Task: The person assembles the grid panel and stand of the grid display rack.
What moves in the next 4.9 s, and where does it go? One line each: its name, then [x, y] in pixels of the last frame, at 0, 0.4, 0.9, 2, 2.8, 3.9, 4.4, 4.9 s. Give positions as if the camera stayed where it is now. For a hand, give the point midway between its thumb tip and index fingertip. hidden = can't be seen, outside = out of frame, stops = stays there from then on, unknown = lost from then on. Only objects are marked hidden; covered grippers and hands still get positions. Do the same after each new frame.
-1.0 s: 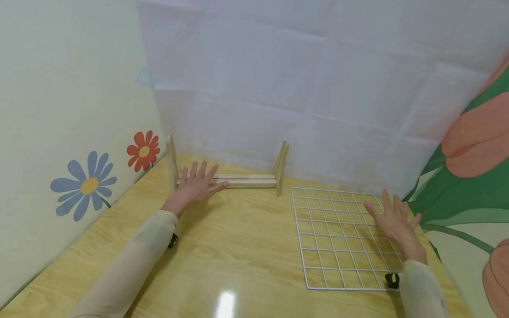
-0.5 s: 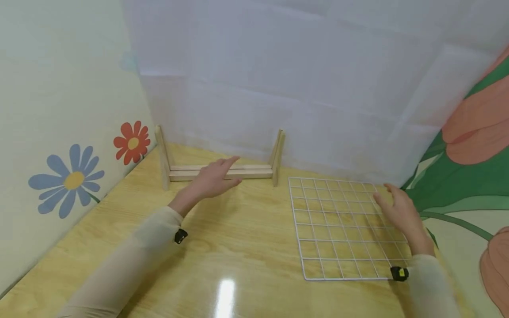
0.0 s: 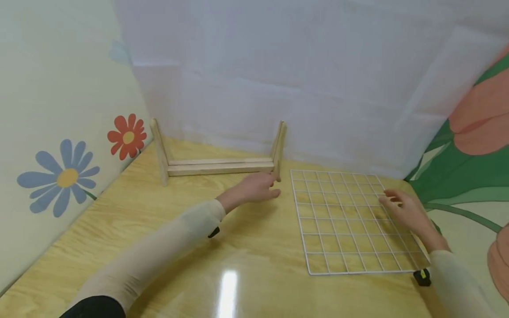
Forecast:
white wire grid panel: [350, 219] [350, 219] [350, 219] [351, 220] [355, 217] [338, 196] [325, 186] [317, 180]
left hand: [263, 186] [281, 200] [287, 211] [287, 209] [292, 201] [277, 161] [254, 143] [249, 144]
right hand: [363, 193] [356, 204] [362, 208] [367, 213] [371, 216] [361, 202] [352, 201] [349, 193]

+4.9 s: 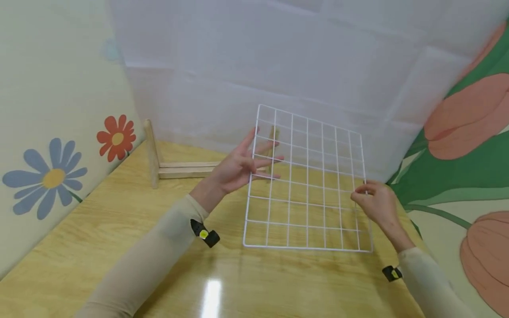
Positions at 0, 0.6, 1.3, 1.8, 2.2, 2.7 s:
white wire grid panel: [309, 180] [296, 156] [291, 141] [285, 139] [283, 138] [282, 131]
left hand: [243, 146] [226, 133] [217, 123] [215, 124] [209, 123] [193, 113]
right hand: [337, 193] [327, 167] [277, 147] [269, 146] [266, 146] [264, 141]

